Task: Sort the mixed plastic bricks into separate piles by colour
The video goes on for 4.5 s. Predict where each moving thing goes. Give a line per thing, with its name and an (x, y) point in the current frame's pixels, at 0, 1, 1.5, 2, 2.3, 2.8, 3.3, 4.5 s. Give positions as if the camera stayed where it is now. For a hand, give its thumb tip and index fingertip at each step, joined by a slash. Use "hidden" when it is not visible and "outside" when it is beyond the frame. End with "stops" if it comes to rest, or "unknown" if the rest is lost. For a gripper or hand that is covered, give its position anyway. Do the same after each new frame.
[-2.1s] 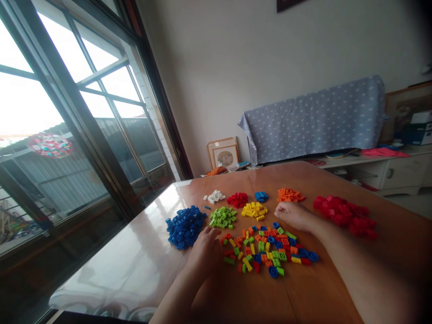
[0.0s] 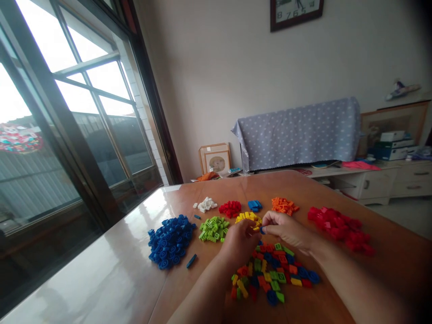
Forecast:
round blue plastic piece: (261, 229) (181, 216) hidden hidden hidden hidden hidden hidden
left hand: (260, 237)/(259, 228) (180, 215)/(183, 215) unknown
right hand: (265, 231)/(266, 228) (268, 218)/(269, 223) unknown

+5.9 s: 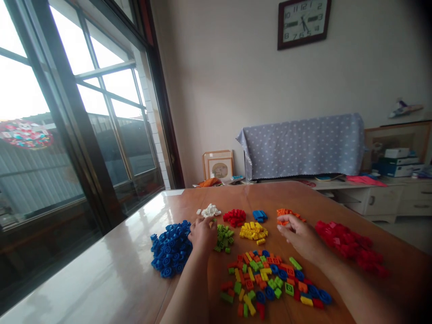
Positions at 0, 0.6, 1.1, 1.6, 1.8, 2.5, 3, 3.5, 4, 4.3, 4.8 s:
long green brick: (296, 264) (296, 264) (296, 264) (293, 262) (293, 261) (266, 234) hidden hidden hidden hidden hidden
right hand: (279, 226)/(278, 221) (281, 225)/(279, 223) (283, 231)/(285, 237) (292, 262)/(297, 260) (293, 259)/(297, 259) (269, 236)/(271, 243) (274, 230)/(277, 237) (277, 228)/(280, 235) (278, 227)/(280, 234) (278, 227)/(281, 234) (278, 232)/(281, 238)

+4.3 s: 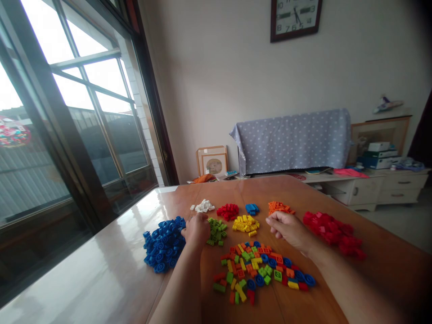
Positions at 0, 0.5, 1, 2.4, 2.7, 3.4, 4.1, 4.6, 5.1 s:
left hand: (204, 221)/(208, 218) (226, 227)/(230, 225) (247, 259)/(250, 255) (206, 218)/(207, 222) (220, 221)/(222, 223) (246, 256)/(246, 252) (246, 258)/(248, 254) (207, 232)/(209, 229) (210, 228)/(214, 224)
right hand: (268, 219)/(271, 226) (268, 224)/(271, 229) (264, 233)/(267, 237) stops

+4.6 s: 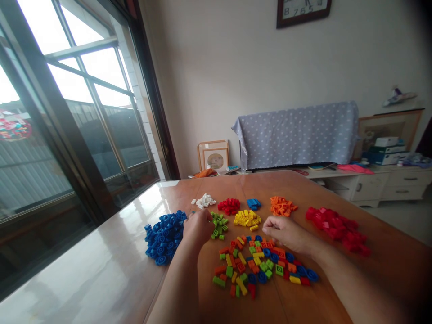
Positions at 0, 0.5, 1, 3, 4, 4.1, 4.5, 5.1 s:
small green brick: (252, 249) (252, 249) (252, 249) (252, 249) (252, 249) (252, 249) (252, 249) (258, 232)
left hand: (207, 226)/(210, 223) (211, 222)/(215, 218) (250, 249)/(250, 248) (206, 206)/(208, 205) (248, 234)/(253, 234) (250, 236)/(255, 236) (245, 234)/(250, 232) (246, 235)/(251, 235)
right hand: (264, 230)/(267, 234) (264, 229)/(266, 233) (264, 232)/(266, 235) (268, 231)/(268, 233) (262, 242)/(261, 242) stops

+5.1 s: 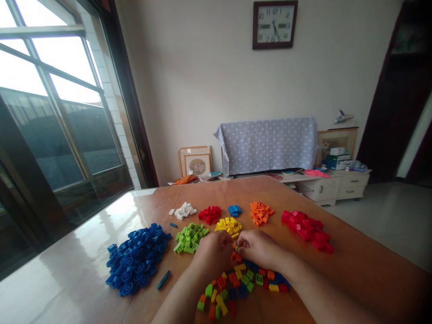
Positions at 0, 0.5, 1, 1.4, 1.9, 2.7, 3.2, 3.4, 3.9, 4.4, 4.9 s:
small green brick: (237, 248) (235, 239) (232, 240) hidden hidden hidden hidden hidden hidden hidden hidden
left hand: (227, 247)/(232, 246) (234, 253)/(237, 243) (228, 246)/(230, 244) (201, 227)/(200, 231) (203, 235)/(202, 240) (217, 265)/(218, 261) (202, 246)/(204, 246) (195, 240)/(196, 242) (197, 235)/(197, 239) (210, 254)/(211, 253) (219, 257)/(223, 255)
right hand: (242, 251)/(241, 250) (237, 246)/(238, 247) (238, 239)/(237, 245) (240, 237)/(239, 241) (241, 237)/(239, 241) (241, 237)/(240, 242) (241, 237)/(240, 242) (241, 236)/(241, 242) (241, 237)/(241, 242) (246, 236)/(241, 238) (243, 250)/(241, 251)

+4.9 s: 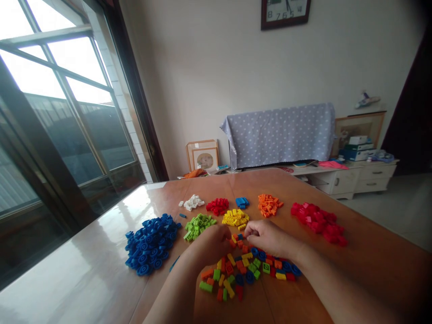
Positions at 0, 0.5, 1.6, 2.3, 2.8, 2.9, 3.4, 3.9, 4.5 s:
left hand: (225, 245)/(229, 244) (222, 234)/(225, 236) (224, 242)/(227, 241) (228, 242)/(233, 241) stops
right hand: (249, 240)/(247, 241) (246, 240)/(247, 239) (241, 242)/(245, 240) (270, 207)/(273, 206) (272, 204)/(274, 200) (272, 204)/(274, 201) (249, 236)/(245, 231) (248, 237)/(249, 233) (274, 205)/(276, 204)

